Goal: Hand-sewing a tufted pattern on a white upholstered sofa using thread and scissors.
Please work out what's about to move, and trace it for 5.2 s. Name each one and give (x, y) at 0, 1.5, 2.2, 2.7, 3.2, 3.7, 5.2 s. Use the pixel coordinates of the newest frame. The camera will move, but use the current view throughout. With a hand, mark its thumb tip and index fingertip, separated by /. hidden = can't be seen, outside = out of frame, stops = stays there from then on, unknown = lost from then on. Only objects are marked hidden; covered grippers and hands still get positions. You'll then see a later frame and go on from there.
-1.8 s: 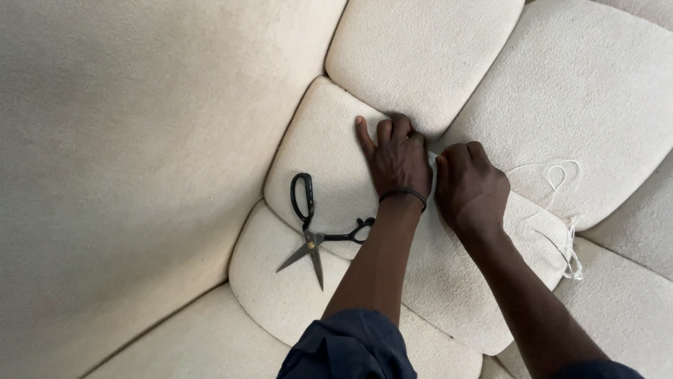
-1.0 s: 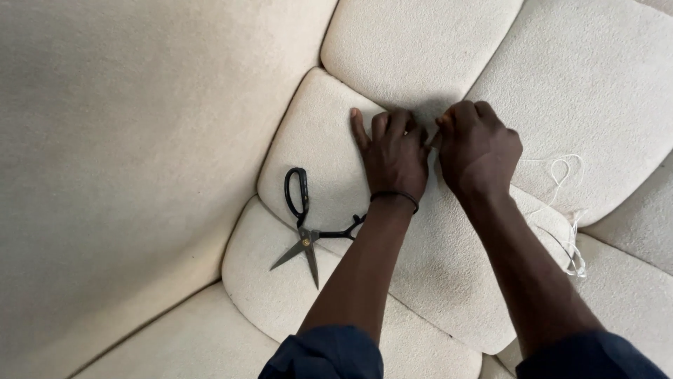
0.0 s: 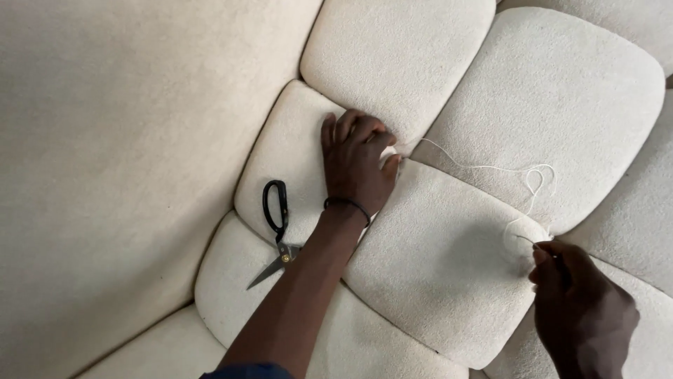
curved needle: (529, 241) (410, 144) (410, 148) (411, 151) (407, 156) stops
white thread: (531, 181) (537, 175) (539, 177) (539, 177) (540, 176) (542, 170) (530, 168)
left hand: (396, 158)/(393, 145) (439, 229)/(401, 188) (451, 228)/(406, 186) (450, 229)/(405, 186) (453, 228)/(406, 184) (463, 228)/(413, 185) (390, 169)/(368, 118)
right hand: (542, 250)/(540, 251) (429, 136)/(445, 138) (425, 136)/(444, 142) (426, 139)/(442, 143) (422, 149)/(433, 147) (425, 160)/(422, 147) (422, 145)/(420, 140)

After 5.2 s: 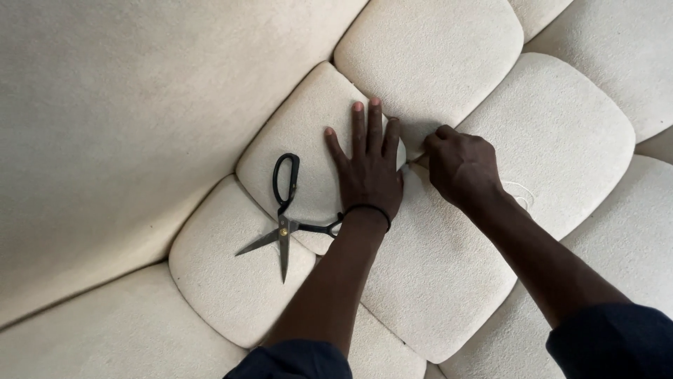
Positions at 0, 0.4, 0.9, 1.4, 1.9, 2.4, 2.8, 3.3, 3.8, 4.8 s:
white thread: (519, 196) (523, 195) (516, 196) (521, 198) (515, 199) (513, 197) (515, 200) (508, 216) (507, 222) (500, 230)
left hand: (398, 170)/(392, 118) (397, 163)/(388, 118) (395, 167)/(391, 121) (386, 160)/(393, 131) (387, 165)/(389, 126) (392, 174)/(393, 127) (387, 171)/(392, 125) (385, 163)/(390, 125) (386, 168)/(391, 129) (395, 179)/(395, 178)
right hand: (432, 155)/(430, 151) (439, 160)/(429, 154) (436, 158)/(424, 152) (436, 158)/(425, 152) (439, 157)/(428, 155) (425, 160)/(419, 160) (427, 162)/(429, 161) (423, 162)/(429, 154) (430, 163)/(431, 151) (416, 158)/(418, 158)

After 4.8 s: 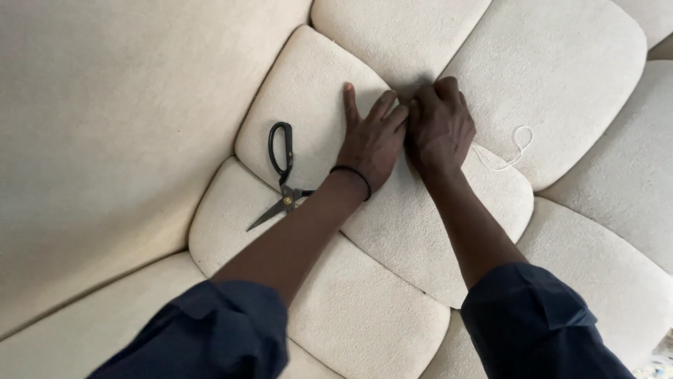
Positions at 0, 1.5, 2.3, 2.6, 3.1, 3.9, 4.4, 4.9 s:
black-handled scissors: (288, 196) (288, 196) (288, 196) (288, 196) (288, 196) (288, 196) (296, 194) (297, 183)
curved needle: hidden (347, 187) hidden hidden (435, 283) (499, 231) stops
white thread: (510, 158) (480, 167) (479, 159) (383, 197) (410, 242) (443, 244) stops
left hand: (396, 128)/(396, 127) (357, 187)/(343, 205) (399, 242)/(388, 236) (426, 346)/(413, 288) (434, 325)/(413, 274) (424, 316)/(402, 274) (423, 321)/(402, 296) (444, 364)/(426, 323)
right hand: (413, 102)/(416, 102) (398, 141)/(408, 114) (398, 136)/(402, 111) (426, 125)/(417, 103) (449, 280)/(454, 266) (376, 210)/(362, 185) (331, 175)/(284, 158) (348, 190)/(302, 156)

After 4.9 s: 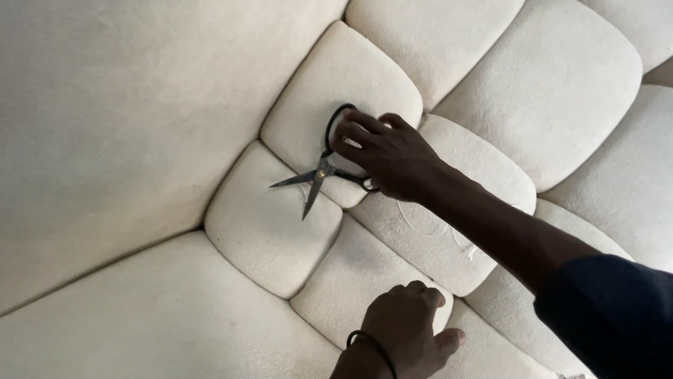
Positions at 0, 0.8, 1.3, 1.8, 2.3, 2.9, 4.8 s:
black-handled scissors: (324, 169) (455, 208) (465, 205) (432, 186) (422, 158) (420, 161) hidden
white thread: (442, 232) (442, 232) (438, 216) (406, 193) (399, 171) (397, 178) (471, 196)
left hand: (462, 335)/(441, 302) (407, 201)/(404, 184) (406, 129)/(403, 130) (408, 106)/(412, 114) (410, 119)/(410, 122) (404, 122)/(403, 126) (358, 228)/(358, 228)
right hand: (373, 179)/(336, 143) (465, 260)/(447, 245) (473, 228)/(455, 240) (453, 181)/(420, 208) (441, 137)/(406, 173) (427, 151)/(408, 172) unknown

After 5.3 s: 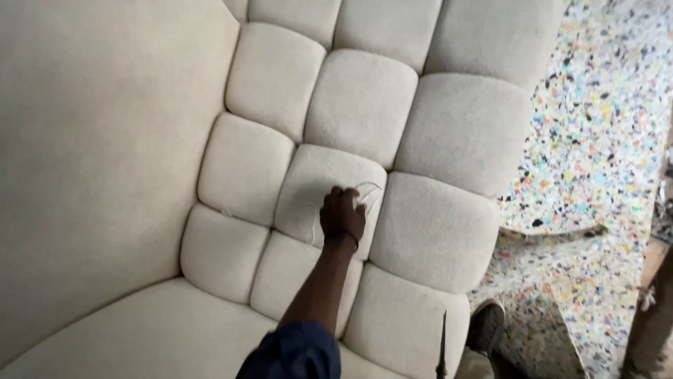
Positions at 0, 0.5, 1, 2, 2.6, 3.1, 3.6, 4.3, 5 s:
black-handled scissors: hidden hidden (407, 281) (427, 274) (427, 274) (427, 274) (427, 274) (427, 274) (422, 278)
white thread: (319, 219) (330, 226) (324, 238) stops
left hand: (365, 214)/(355, 205) (379, 209)/(375, 204) (336, 272)/(316, 257) (354, 246)/(350, 213) (361, 261)/(342, 237) (331, 275)/(282, 243) (326, 275)/(286, 245) (322, 276)/(284, 247) (320, 276)/(279, 243)

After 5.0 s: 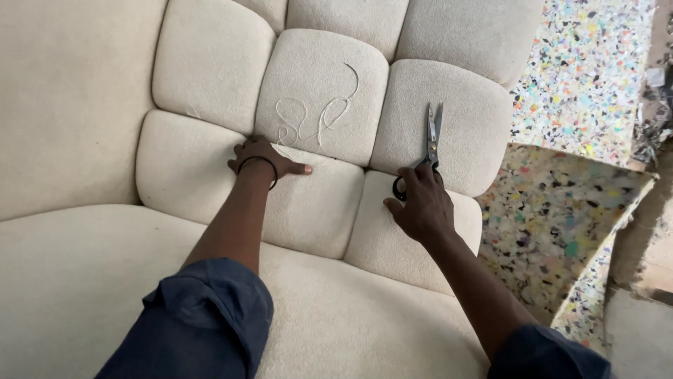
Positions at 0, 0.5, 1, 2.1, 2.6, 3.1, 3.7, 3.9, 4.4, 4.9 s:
black-handled scissors: (431, 156) (432, 151) (430, 195) (418, 186) (405, 184) (403, 178) (390, 173) stops
left hand: (310, 171)/(257, 142) (312, 171)/(267, 140) (347, 150)/(272, 112) (348, 148)/(269, 111) (350, 150)/(273, 112) (347, 148)/(271, 112) stops
right hand: (388, 203)/(399, 174) (423, 147)/(450, 148) (402, 192)/(420, 198) (414, 188)/(402, 168) (402, 201)/(397, 182) (394, 187)/(385, 166) (389, 187)/(379, 172) (391, 189)/(378, 171) (400, 191)/(376, 172) (404, 196)/(381, 177)

